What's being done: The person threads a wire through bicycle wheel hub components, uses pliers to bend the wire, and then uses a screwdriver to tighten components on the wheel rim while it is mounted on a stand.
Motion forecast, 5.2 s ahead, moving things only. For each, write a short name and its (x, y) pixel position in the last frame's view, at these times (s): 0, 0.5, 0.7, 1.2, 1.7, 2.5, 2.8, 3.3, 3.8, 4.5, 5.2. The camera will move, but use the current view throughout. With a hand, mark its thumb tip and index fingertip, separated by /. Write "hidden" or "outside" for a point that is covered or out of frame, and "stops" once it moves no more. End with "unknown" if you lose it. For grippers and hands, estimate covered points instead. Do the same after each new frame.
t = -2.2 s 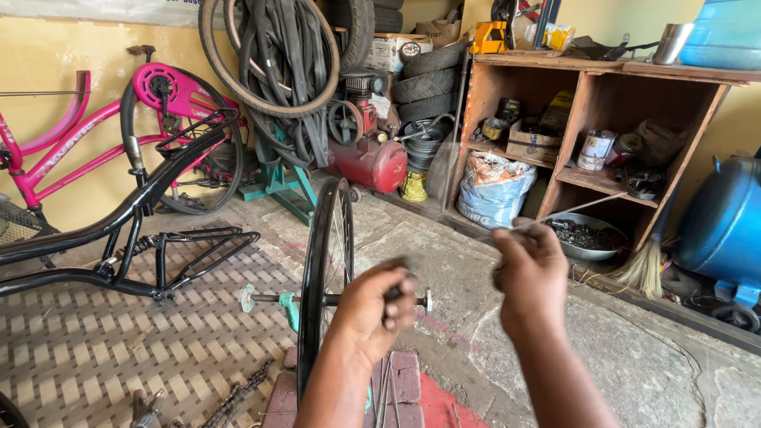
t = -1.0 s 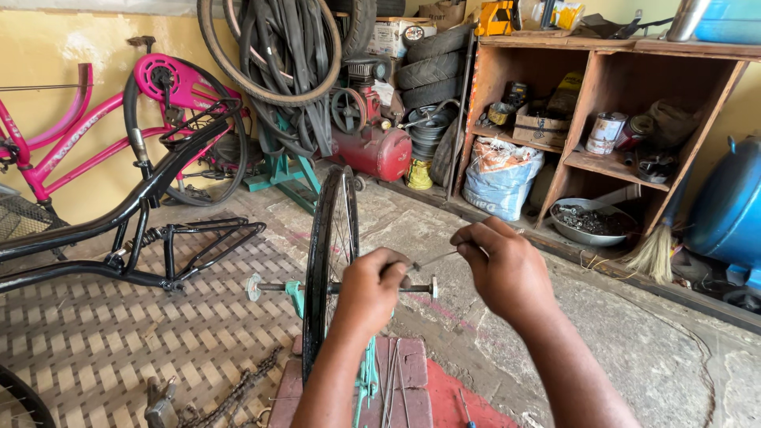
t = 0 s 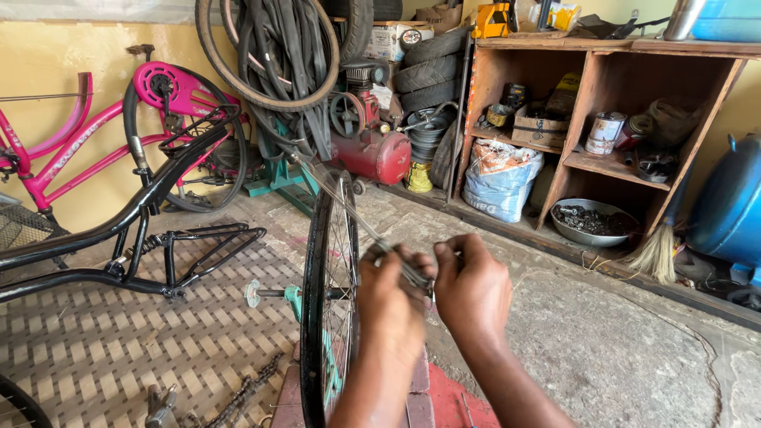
thin metal wire spoke: (351, 214) (483, 225) (477, 257) (397, 257) (372, 247) (356, 243) (345, 240) (347, 243) (339, 241) (345, 241) (346, 241)
round metal spoke wrench: (433, 291) (490, 291) (477, 291) (436, 311) (439, 298) stops
left hand: (398, 256)/(392, 246) (420, 302)/(416, 287) (434, 281)/(436, 275) (393, 245)/(400, 237) (334, 233)/(340, 229) (327, 228)/(329, 232) (328, 230)/(331, 230) (329, 230)/(332, 232) (333, 232)/(338, 227) (332, 229)/(339, 222) (335, 229)/(343, 218)
right hand: (446, 245)/(452, 250) (499, 248)/(495, 254) (482, 246)/(478, 256) (415, 267)/(416, 274) (421, 271)/(421, 267) (432, 248)/(417, 271) (425, 252)/(416, 256) (419, 252)/(414, 273) stops

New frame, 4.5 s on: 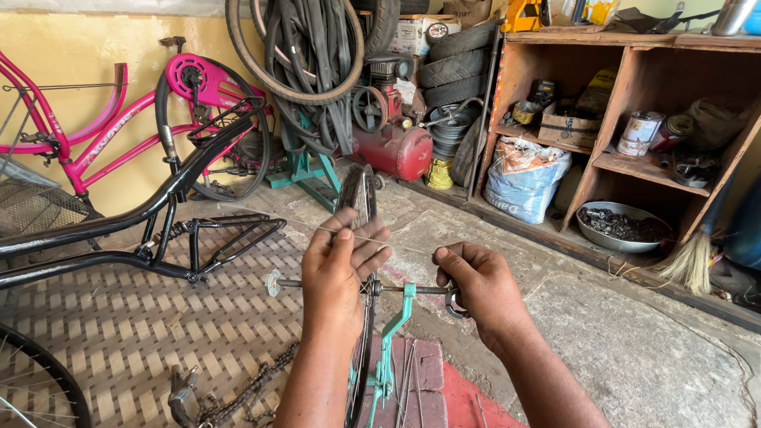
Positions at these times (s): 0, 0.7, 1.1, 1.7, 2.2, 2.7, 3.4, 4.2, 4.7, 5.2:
thin metal wire spoke: (359, 238) (360, 238) (364, 237) (374, 263) (441, 291) (453, 298) (451, 293) (419, 273) (425, 268) (425, 244)
blue-handled pliers: hidden hidden hidden hidden outside outside outside outside (548, 251) (460, 263)
round metal spoke wrench: (457, 304) (454, 305) (454, 305) (455, 303) hidden hidden hidden outside hidden hidden
left hand: (345, 225)/(353, 218) (348, 225)/(357, 214) (356, 223)/(367, 226) (345, 221)/(360, 232) (433, 322)/(441, 313) (445, 321)/(450, 317) (439, 319)/(445, 314) (402, 302)/(405, 299) (420, 283)/(430, 278) (424, 259)/(428, 243)
right hand: (439, 253)/(436, 269) (437, 255)/(432, 267) (436, 256)/(433, 272) (442, 261)/(437, 268) outside outside outside outside (532, 289)/(526, 282) (464, 319)/(444, 293)

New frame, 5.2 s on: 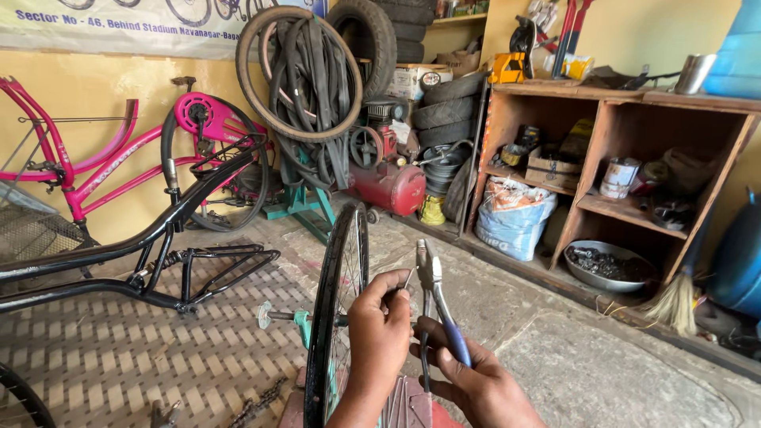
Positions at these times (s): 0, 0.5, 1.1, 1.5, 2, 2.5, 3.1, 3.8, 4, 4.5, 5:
thin metal wire spoke: (407, 281) (399, 279) (401, 283) (415, 293) (418, 288) (441, 288) (433, 283) (425, 290) (428, 289) (428, 290) (421, 294)
blue-handled pliers: (434, 300) (422, 299) (446, 298) (435, 305) (439, 300) (462, 301) (460, 294) (448, 301) stops
left hand: (406, 294)/(410, 280) (395, 289)/(396, 274) (401, 295)/(403, 279) (412, 302)/(413, 289) (412, 297)/(415, 284) (456, 286)/(465, 269) (422, 290)/(429, 279) (412, 297)/(424, 285) stops
right hand: (442, 353)/(425, 327) (428, 356)/(417, 330) (430, 358)/(436, 336) (427, 355)/(425, 335) (429, 354)/(425, 329) (446, 350)/(449, 328) (443, 348)/(445, 322) (437, 353)/(445, 318) (435, 357)/(451, 313) (438, 356)/(450, 306) (439, 360)/(446, 318)

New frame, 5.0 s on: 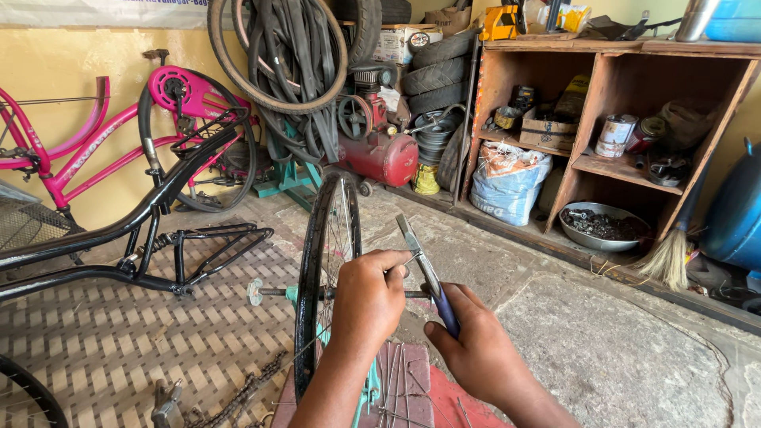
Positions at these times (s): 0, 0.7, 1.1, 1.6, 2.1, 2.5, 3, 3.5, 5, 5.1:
thin metal wire spoke: (408, 262) (414, 266) (392, 249) (395, 249) (416, 265) (403, 381) (413, 323) (423, 267) (436, 264) (435, 267)
blue-handled pliers: (426, 269) (445, 269) (442, 273) (441, 280) (462, 301) (479, 306) (484, 293) (461, 312) (485, 301) (484, 302)
left hand: (399, 268)/(408, 253) (407, 273)/(414, 259) (386, 261)/(393, 241) (388, 258)/(393, 243) (423, 256)/(412, 270) (435, 287)/(436, 300) (413, 270)/(424, 263) (421, 268)/(433, 263) (444, 272)/(453, 254) (437, 272)/(448, 258)
right hand: (429, 328)/(435, 285) (433, 311)/(451, 299) (450, 326)/(445, 306) (454, 331)/(448, 310) (473, 332)/(477, 309) (521, 321)/(516, 297) (496, 354)/(489, 344) (472, 362)/(455, 355) (498, 350)/(504, 337) (497, 353)/(500, 349)

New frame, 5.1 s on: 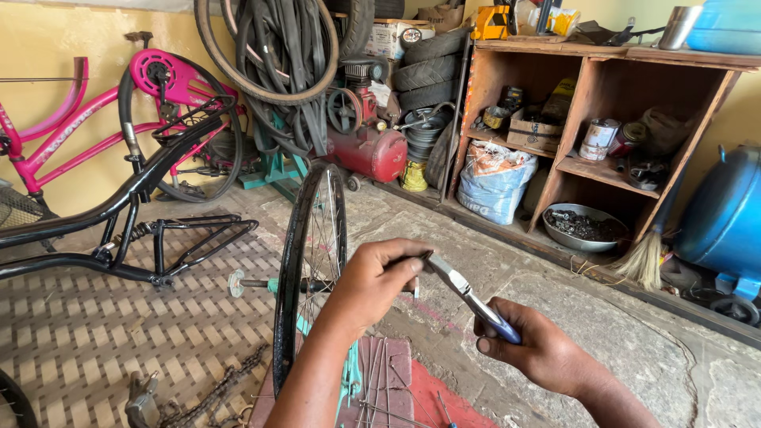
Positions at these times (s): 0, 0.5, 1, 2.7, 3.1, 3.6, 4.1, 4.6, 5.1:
thin metal wire spoke: (420, 258) (414, 244) (412, 245) (397, 226) (406, 219) (435, 211) (430, 207) stops
blue-handled pliers: (466, 294) (451, 278) (448, 278) (486, 242) (483, 249) (494, 245) (468, 255) stops
left hand: (421, 263)/(433, 249) (410, 252)/(409, 251) (408, 251)/(411, 247) unknown
right hand: (478, 344)/(481, 340) (459, 327)/(438, 307) (452, 327)/(449, 316) (473, 283)/(488, 280) (475, 284)/(498, 264) (480, 290)/(485, 299) (467, 307)/(459, 272) (469, 299)/(478, 270) (471, 288)/(487, 262)

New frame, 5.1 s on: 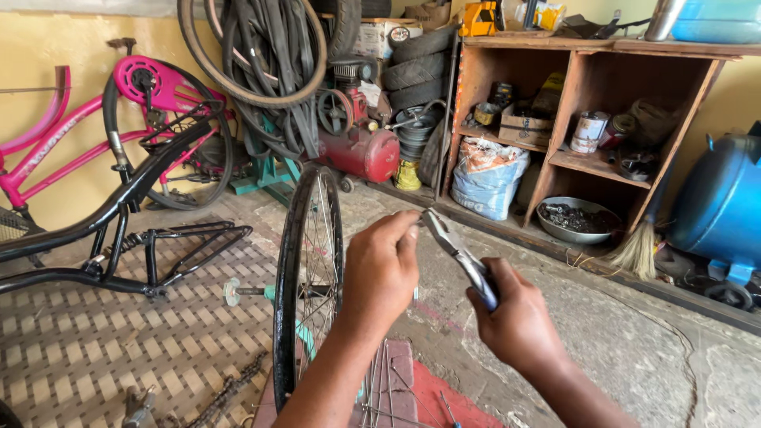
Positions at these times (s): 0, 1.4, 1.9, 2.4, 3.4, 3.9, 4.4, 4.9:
thin metal wire spoke: (420, 216) (431, 225) (436, 220) (451, 198) (389, 332) (397, 270) (363, 284) (370, 262)
blue-handled pliers: (461, 256) (485, 253) (497, 254) (564, 233) (567, 344) (461, 300) (434, 411) (440, 361)
left hand: (415, 225)/(419, 210) (427, 233)/(434, 229) (439, 227)/(439, 235) (459, 176)/(460, 209) (430, 236)/(435, 261) (399, 250)/(409, 251) (360, 251)/(364, 245) (369, 245)/(374, 239)
right hand: (468, 291)/(483, 264) (481, 307)/(480, 289) (493, 304)/(509, 275) (568, 244)/(551, 215) (573, 229)/(557, 209) (451, 321)/(469, 310) outside/(428, 423) (446, 295)/(441, 292)

